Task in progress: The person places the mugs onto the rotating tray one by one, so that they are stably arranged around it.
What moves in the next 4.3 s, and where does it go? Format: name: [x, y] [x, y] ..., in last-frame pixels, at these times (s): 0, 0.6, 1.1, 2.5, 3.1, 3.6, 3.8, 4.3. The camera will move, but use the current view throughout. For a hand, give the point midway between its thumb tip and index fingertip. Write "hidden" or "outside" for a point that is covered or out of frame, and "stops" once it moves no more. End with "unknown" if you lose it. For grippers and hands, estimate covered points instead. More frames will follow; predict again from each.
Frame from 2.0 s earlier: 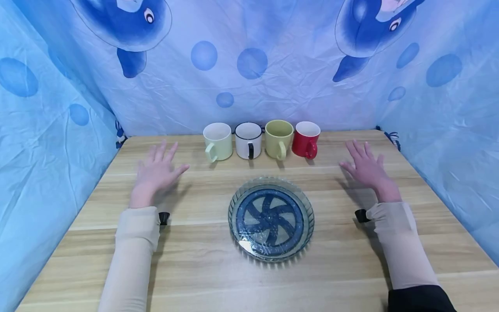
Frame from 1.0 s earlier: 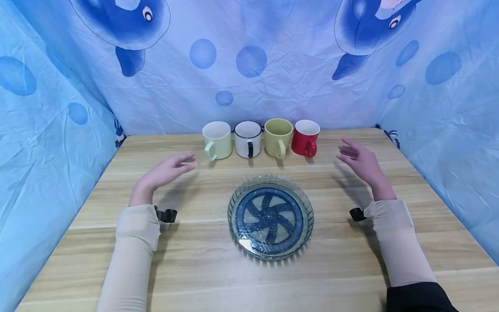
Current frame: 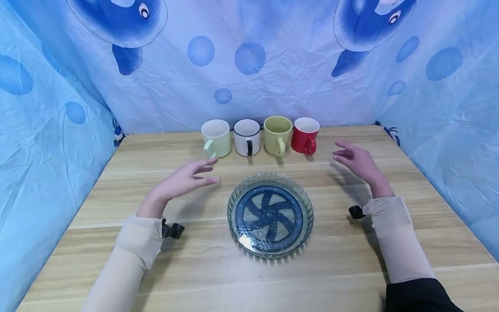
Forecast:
left hand: [212, 169] [222, 187] [231, 198] [233, 204] stops
right hand: [332, 149] [332, 149] [332, 150] [329, 147] [320, 144] [314, 143] stops

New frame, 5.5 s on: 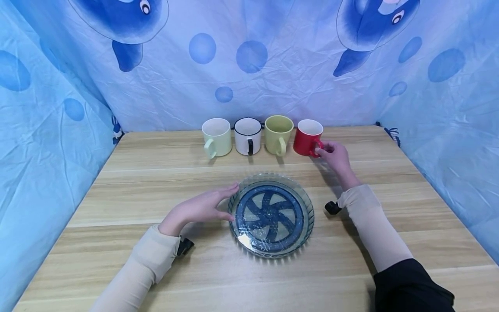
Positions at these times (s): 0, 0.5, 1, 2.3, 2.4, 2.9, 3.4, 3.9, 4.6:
red mug: [308, 138] [310, 138] [310, 140] [310, 132] [309, 133] [302, 144] [285, 157] [280, 162] [272, 172]
right hand: [314, 148] [319, 146] [320, 148] [330, 137] [329, 138] [323, 147] [306, 157] [300, 163] [292, 170]

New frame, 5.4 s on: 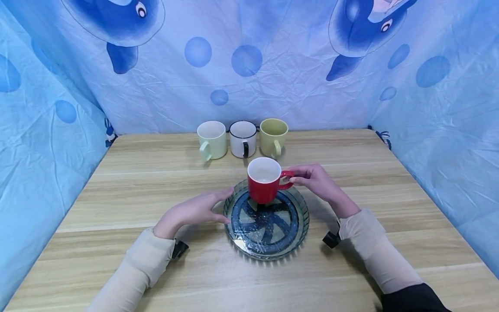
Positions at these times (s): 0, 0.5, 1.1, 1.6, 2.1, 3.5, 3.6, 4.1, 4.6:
right hand: [283, 177] [283, 179] [282, 181] [286, 159] [282, 142] [274, 148] [274, 149] [273, 151] [277, 152]

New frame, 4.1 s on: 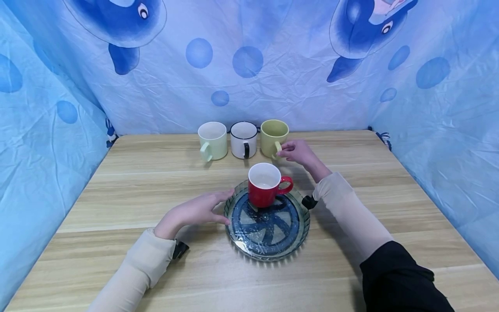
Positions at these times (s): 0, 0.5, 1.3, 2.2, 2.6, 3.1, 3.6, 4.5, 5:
olive yellow mug: [274, 139] [275, 140] [277, 140] [280, 141] [279, 141] [280, 141] [279, 141] [297, 136] [308, 141]
right hand: [274, 152] [278, 153] [285, 151] [293, 147] [293, 148] [293, 148] [292, 147] [313, 141] [326, 147]

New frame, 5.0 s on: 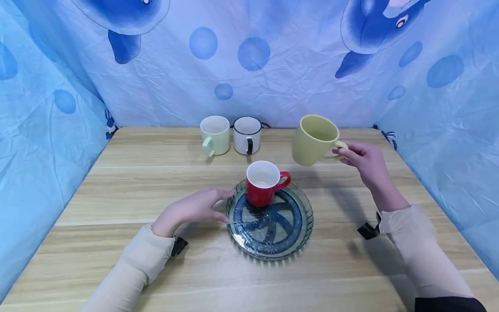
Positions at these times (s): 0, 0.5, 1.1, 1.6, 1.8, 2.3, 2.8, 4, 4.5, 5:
olive yellow mug: [315, 140] [320, 153] [311, 174] [300, 186] [300, 187] [298, 191] [293, 199] stops
right hand: [334, 147] [343, 162] [336, 179] [324, 187] [323, 190] [321, 192] [314, 194] [300, 179] stops

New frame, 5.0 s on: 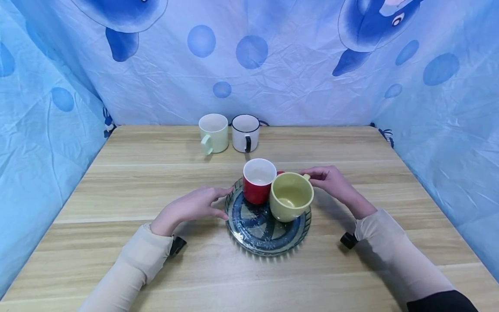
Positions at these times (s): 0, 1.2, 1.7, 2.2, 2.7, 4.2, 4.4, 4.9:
left hand: [225, 204] [218, 220] [214, 200] [225, 178] [217, 155] [200, 143] [202, 144] [204, 147]
right hand: [299, 178] [304, 191] [303, 194] [304, 194] [303, 197] [303, 198] [304, 199] [305, 206]

